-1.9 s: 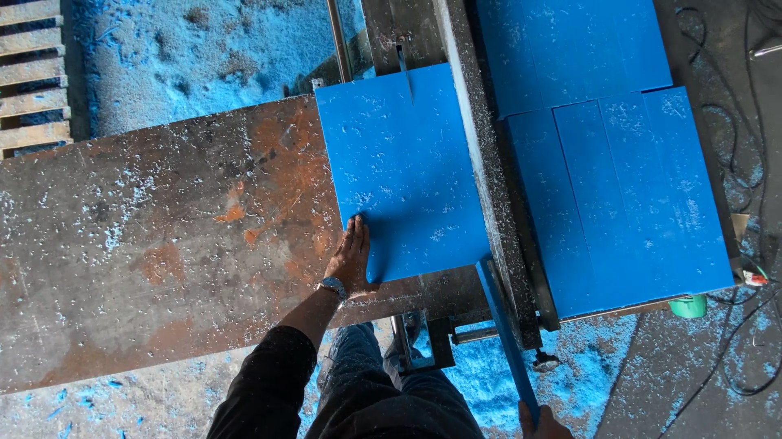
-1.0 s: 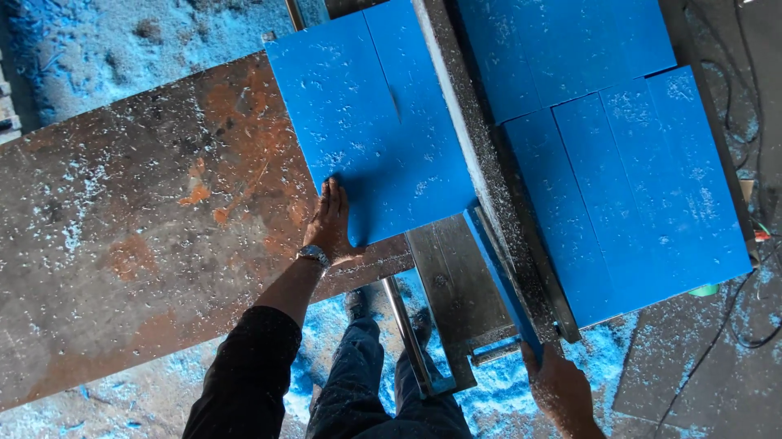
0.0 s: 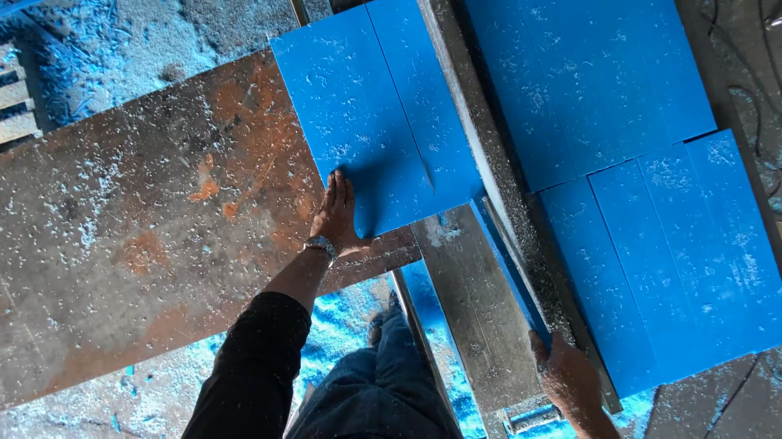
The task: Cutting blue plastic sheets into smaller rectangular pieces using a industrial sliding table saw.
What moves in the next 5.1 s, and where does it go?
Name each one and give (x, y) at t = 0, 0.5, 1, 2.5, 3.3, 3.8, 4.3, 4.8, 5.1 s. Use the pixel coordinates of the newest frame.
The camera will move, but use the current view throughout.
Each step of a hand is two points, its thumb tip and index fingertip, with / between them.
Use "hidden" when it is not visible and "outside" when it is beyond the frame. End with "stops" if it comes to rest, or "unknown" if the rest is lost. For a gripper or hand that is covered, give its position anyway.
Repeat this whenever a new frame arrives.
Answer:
blue plastic sheet: (376, 115) (336, 87) (320, 36) (284, 37) (277, 41) (276, 28) (284, 29) (290, 26) (287, 46)
blue push stick: (511, 276) (492, 237) (474, 156) (304, 56) stops
blue plastic strip: hidden (404, 64) outside outside outside outside outside stops
rusty metal sliding saw table: (174, 226) (154, 178) (142, 103) outside outside outside outside (95, 17) (87, 38)
left hand: (373, 241)/(347, 181) (355, 208)/(329, 144) (325, 157)/(303, 93) (302, 110)/(263, 35) (293, 118)/(258, 58) (300, 104)/(260, 36) (304, 98)/(259, 32) (305, 99)/(265, 43) (306, 107)/(263, 61)
right hand: (536, 339)/(553, 356) (514, 300)/(532, 316) (493, 212)/(517, 225) outside outside outside outside (301, 23)/(344, 21) (300, 55)/(337, 30)

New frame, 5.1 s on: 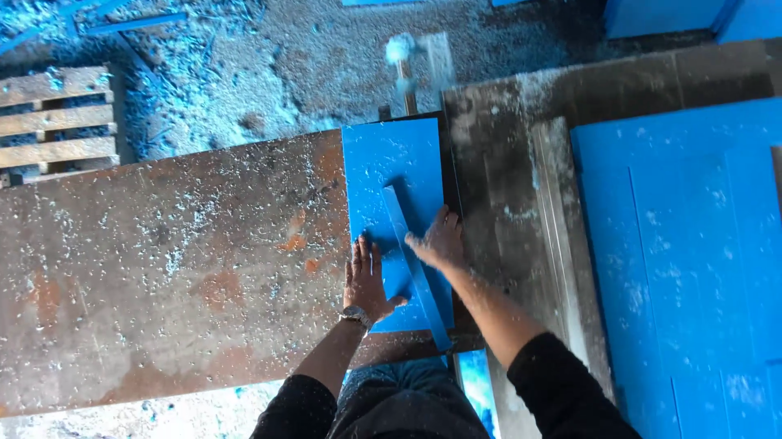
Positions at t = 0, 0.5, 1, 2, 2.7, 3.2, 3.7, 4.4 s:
blue plastic sheet: (397, 226) (401, 285) (418, 384) outside outside outside outside outside
blue push stick: (418, 268) (416, 328) outside outside outside outside outside outside
rusty metal sliding saw table: (232, 268) (233, 375) outside outside outside stops
left hand: (404, 301)/(372, 244) (411, 370)/(379, 309) outside/(394, 426) outside outside outside outside outside
right hand: (406, 235)/(446, 209) (427, 395)/(440, 371) outside outside outside outside outside outside

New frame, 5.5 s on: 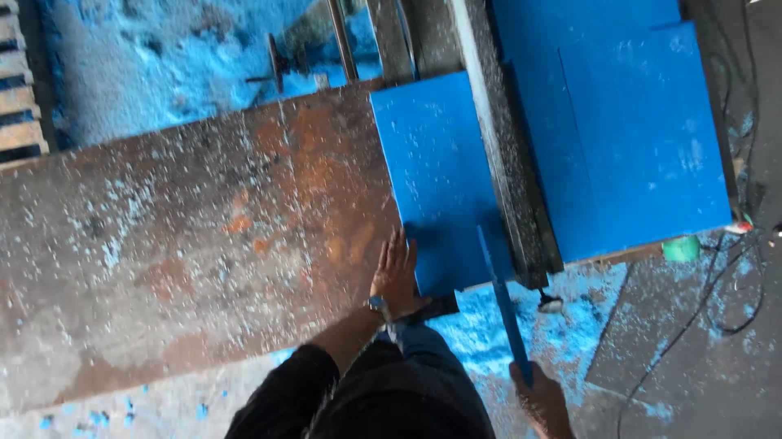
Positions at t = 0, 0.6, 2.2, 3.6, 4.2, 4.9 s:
blue plastic sheet: (442, 183) (434, 183) (447, 209) (432, 171) (427, 93) (413, 51)
blue push stick: (506, 309) (561, 402) hidden (535, 350) (528, 233) (503, 138)
rusty metal sliding saw table: (195, 248) (195, 248) (196, 290) (197, 258) (185, 168) (183, 123)
left hand: (431, 296)/(413, 240) (433, 298)/(410, 242) (424, 292)/(421, 260) (426, 271)/(408, 221) (415, 208)/(401, 147) (408, 173)/(389, 108)
right hand: (513, 370)/(518, 383) (557, 436)/outside unknown

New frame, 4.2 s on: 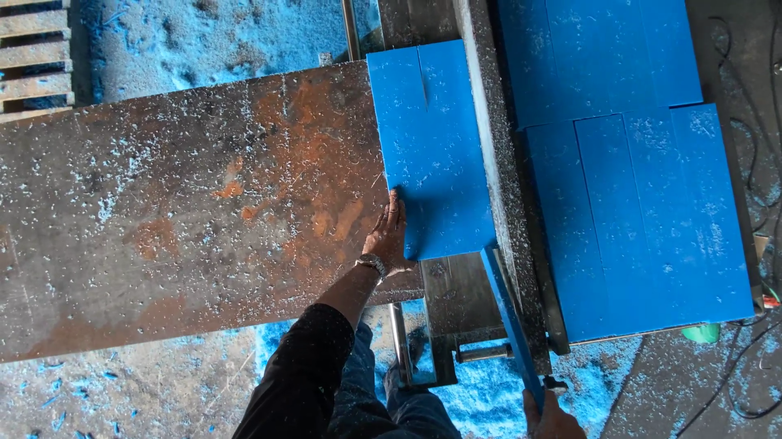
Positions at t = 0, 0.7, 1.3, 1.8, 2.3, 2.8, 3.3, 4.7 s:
blue plastic sheet: (431, 150) (420, 109) (412, 61) (402, 31) outside outside outside outside
blue push stick: (513, 329) (504, 281) (493, 218) (479, 179) (467, 129) (446, 25) outside outside
rusty metal sliding saw table: (186, 213) (188, 177) (184, 130) (183, 98) (183, 60) (186, 43) (181, 4) (181, 4)
left hand: (412, 260)/(401, 201) (407, 225)/(393, 162) (400, 172)/(386, 113) (394, 151)/(383, 88) (384, 111)/(371, 45) (359, 66)/(351, 2) (329, 3)/outside outside
right hand: (525, 398)/(538, 402) (521, 355)/(537, 365) (510, 288)/(524, 302) (494, 251)/(508, 263) (480, 198)/(496, 215) (462, 95)/(477, 111) (350, 14)/(360, 23) outside

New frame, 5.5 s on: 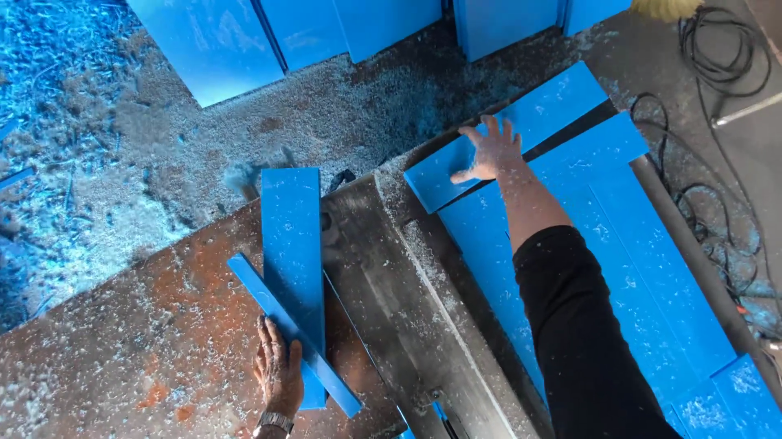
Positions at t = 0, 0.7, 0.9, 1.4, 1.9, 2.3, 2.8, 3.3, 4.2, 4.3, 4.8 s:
blue plastic sheet: (293, 287) (302, 273) (303, 284) (317, 345) outside outside outside outside outside outside outside
blue push stick: (295, 335) (295, 335) (295, 335) (295, 335) outside outside outside outside outside outside outside
rusty metal sliding saw table: (141, 372) (141, 372) (141, 372) outside outside outside outside outside outside stops
left hand: (296, 345)/(270, 322) (305, 333)/(277, 313) (306, 345)/(278, 327) (315, 406)/(293, 383) outside outside outside outside outside outside outside
right hand: (456, 182)/(464, 129) (465, 172)/(479, 135) (440, 274)/(446, 236) outside/(346, 432) outside outside outside outside outside outside outside

